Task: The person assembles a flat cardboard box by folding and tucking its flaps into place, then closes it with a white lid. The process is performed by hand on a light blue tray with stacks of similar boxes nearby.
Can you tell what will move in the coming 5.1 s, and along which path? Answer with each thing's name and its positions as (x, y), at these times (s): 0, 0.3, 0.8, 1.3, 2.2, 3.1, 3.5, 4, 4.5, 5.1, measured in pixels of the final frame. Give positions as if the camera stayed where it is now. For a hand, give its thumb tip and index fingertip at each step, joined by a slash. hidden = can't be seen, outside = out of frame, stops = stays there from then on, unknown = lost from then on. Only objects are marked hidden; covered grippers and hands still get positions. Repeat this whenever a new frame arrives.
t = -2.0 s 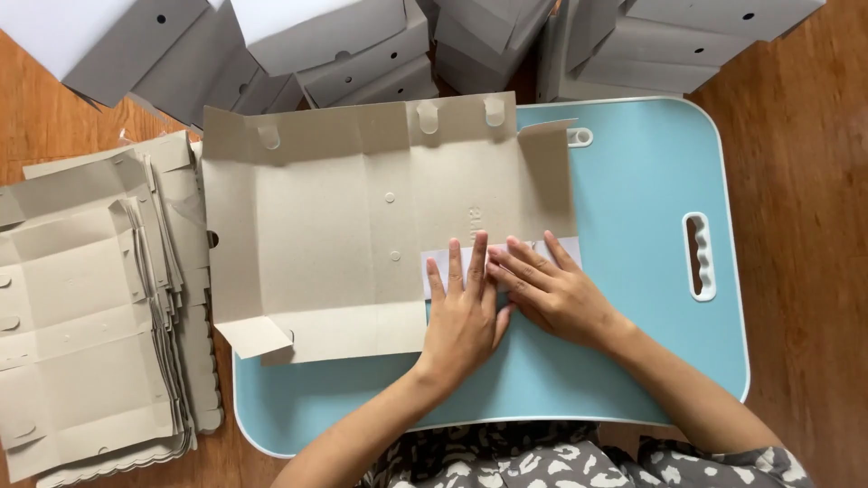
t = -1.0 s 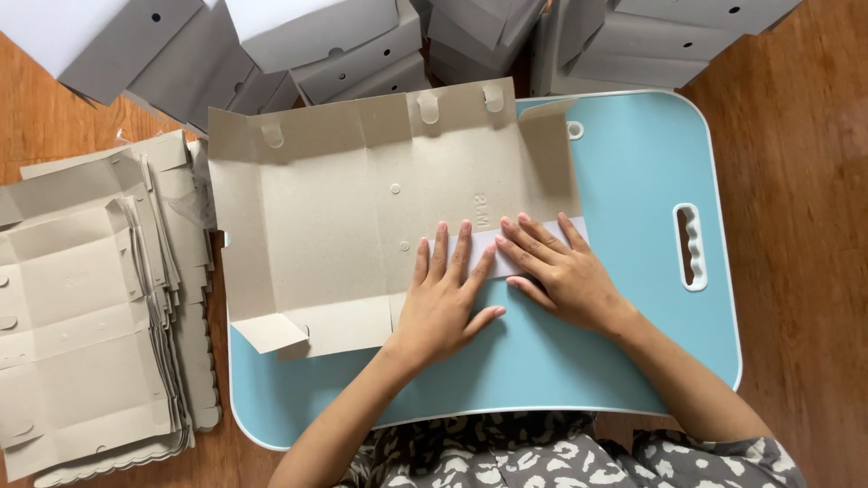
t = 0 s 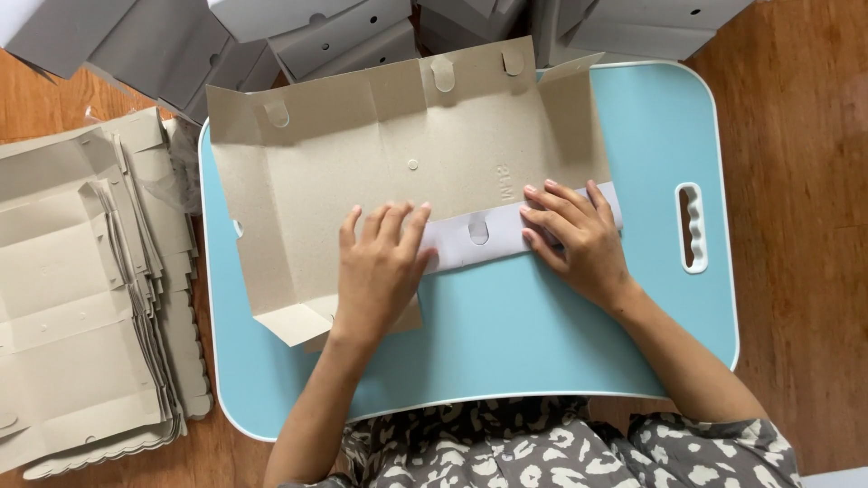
cardboard box blank, beige inside and white outside: (418, 197) (419, 197) (426, 202) (452, 215) (537, 177) (547, 177) (547, 177) (546, 171) (546, 171) (555, 171)
left hand: (431, 251)/(428, 210) (479, 265)/(465, 207) (457, 278)/(459, 210) (471, 297)/(481, 227) (452, 356)/(476, 260) (397, 241)/(368, 186) (397, 233)/(419, 204) (436, 240)/(426, 189) (446, 315)/(449, 231) (443, 238)/(418, 183)
right hand: (524, 231)/(523, 214) (524, 235)/(522, 213) (493, 272)/(478, 244) (481, 309)/(462, 290) (521, 249)/(525, 222) (533, 241)/(533, 222) (527, 243)/(524, 220) (517, 287)/(484, 264) (521, 279)/(493, 257) (528, 248)/(518, 223)

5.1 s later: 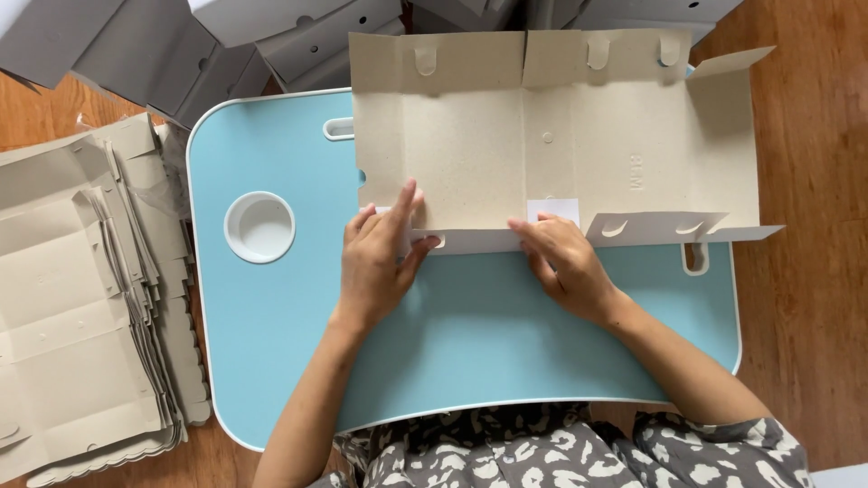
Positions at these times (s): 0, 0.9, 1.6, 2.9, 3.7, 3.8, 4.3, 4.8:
cardboard box blank, beige inside and white outside: (549, 169) (550, 172) (566, 206) (589, 248) (583, 247) (584, 246) (594, 248) (599, 249)
left hand: (437, 240)/(410, 185) (463, 257)/(478, 223) (431, 235)/(387, 179) (405, 237)/(359, 189) (405, 237)/(411, 246) (412, 260)/(417, 241) (461, 262)/(438, 216) (466, 237)/(435, 166)
right hand: (525, 249)/(513, 223) (504, 267)/(479, 232) (494, 285)/(497, 285) (466, 397)/(433, 355) (466, 392)/(434, 364) (466, 393)/(434, 364) (468, 386)/(440, 356) (465, 379)/(439, 353)

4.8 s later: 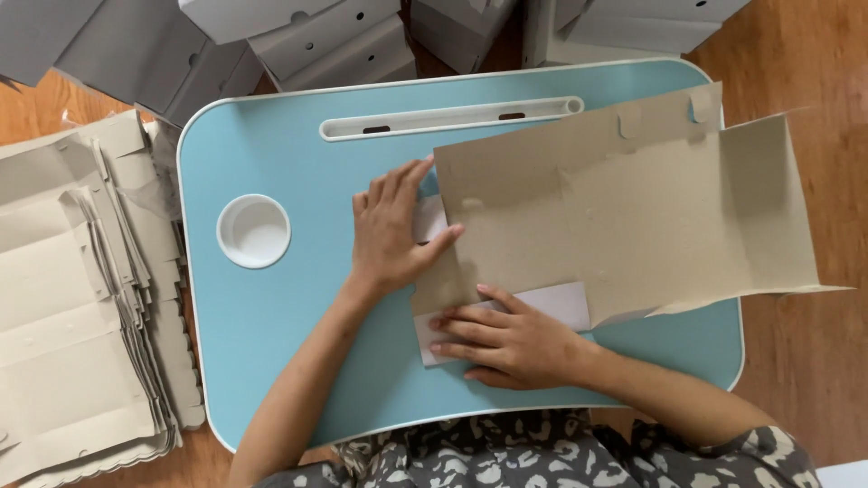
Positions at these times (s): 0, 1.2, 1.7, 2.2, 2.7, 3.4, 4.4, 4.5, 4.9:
cardboard box blank, beige inside and white outside: (597, 243) (602, 248) (604, 252) (606, 256) (557, 259) (487, 268) (479, 275) stops
left hand: (462, 231)/(430, 159) (480, 227)/(482, 199) (505, 218)/(517, 190) (575, 229)/(566, 178) (516, 254)/(525, 190) (445, 226)/(458, 183) (490, 242)/(485, 208) (469, 237)/(477, 208) (458, 243)/(479, 212)
right hand: (461, 375)/(435, 349) (461, 371)/(438, 341) (460, 370)/(438, 345) (462, 373)/(454, 348) (475, 379)/(448, 365) (467, 355)/(441, 326) (465, 368)/(442, 339) (470, 326)/(463, 301) (482, 282)/(476, 232)

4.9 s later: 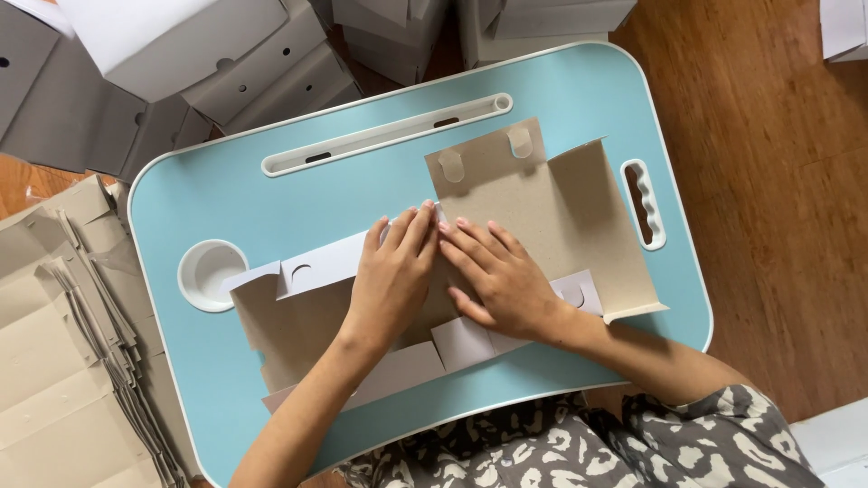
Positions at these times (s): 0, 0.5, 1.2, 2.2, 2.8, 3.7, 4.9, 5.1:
cardboard box blank, beige inside and white outside: (442, 283) (448, 293) (446, 298) (448, 279) (437, 283) (409, 285) (375, 298) (374, 299)
left hand: (421, 257)/(436, 224) (437, 270)/(442, 247) (440, 279)/(444, 242) (471, 303)/(457, 233) (447, 291)/(433, 218) (427, 404)/(413, 360) (445, 238)/(423, 199) (443, 235)/(420, 195)
right hand: (451, 291)/(436, 243) (451, 260)/(436, 219) (435, 263)/(432, 226) (446, 196)/(459, 126) (456, 189)/(463, 145) (448, 226)/(440, 186) (462, 221)/(448, 208) (457, 227)/(448, 210)

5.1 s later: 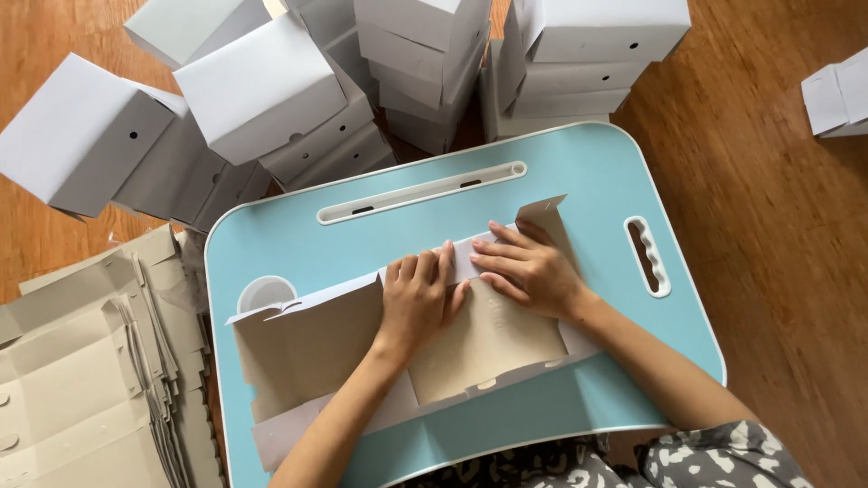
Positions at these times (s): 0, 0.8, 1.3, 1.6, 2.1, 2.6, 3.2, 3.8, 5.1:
cardboard box blank, beige inside and white outside: (404, 339) (395, 343) (393, 344) (391, 343) (391, 348) (392, 346) (342, 310) (350, 303) (430, 274)
left hand: (468, 282)/(449, 247) (476, 301)/(462, 246) (475, 299)/(479, 253) (473, 299)/(477, 254) (472, 302)/(474, 253) (445, 276)/(458, 244) (372, 228)/(373, 203) (480, 325)/(472, 294) (460, 379)/(482, 391)
right hand: (481, 276)/(473, 261) (480, 277)/(462, 250) (517, 225)/(532, 177) (547, 211)/(528, 198) (519, 250)/(489, 220) (508, 258)/(499, 223) (547, 274)/(516, 256) (515, 226)/(519, 226) (604, 203)/(573, 182)

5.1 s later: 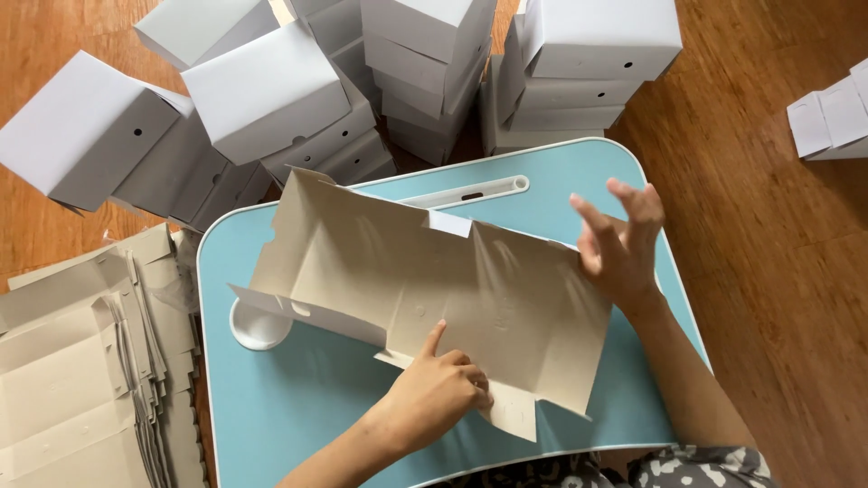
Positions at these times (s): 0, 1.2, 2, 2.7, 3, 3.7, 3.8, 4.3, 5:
cardboard box blank, beige inside and white outside: (434, 287) (416, 265) (419, 244) (413, 235) (417, 241) (421, 236) (420, 235) (416, 234) (402, 246)
left hand: (461, 392)/(482, 405) (456, 480)/(422, 377) (392, 427)/(391, 373) (407, 343)/(423, 315) (451, 355)/(430, 292) (426, 333)/(412, 292) (431, 339)/(421, 296) (425, 350)/(370, 264) (289, 276)/(335, 287)
right hand: (606, 222)/(577, 202) (490, 396)/(444, 319) (529, 389)/(473, 335) (471, 322)/(447, 310) (453, 384)/(427, 319) (481, 323)/(468, 283) (471, 325)/(461, 289) (471, 286)/(476, 229) (464, 313)/(457, 255)

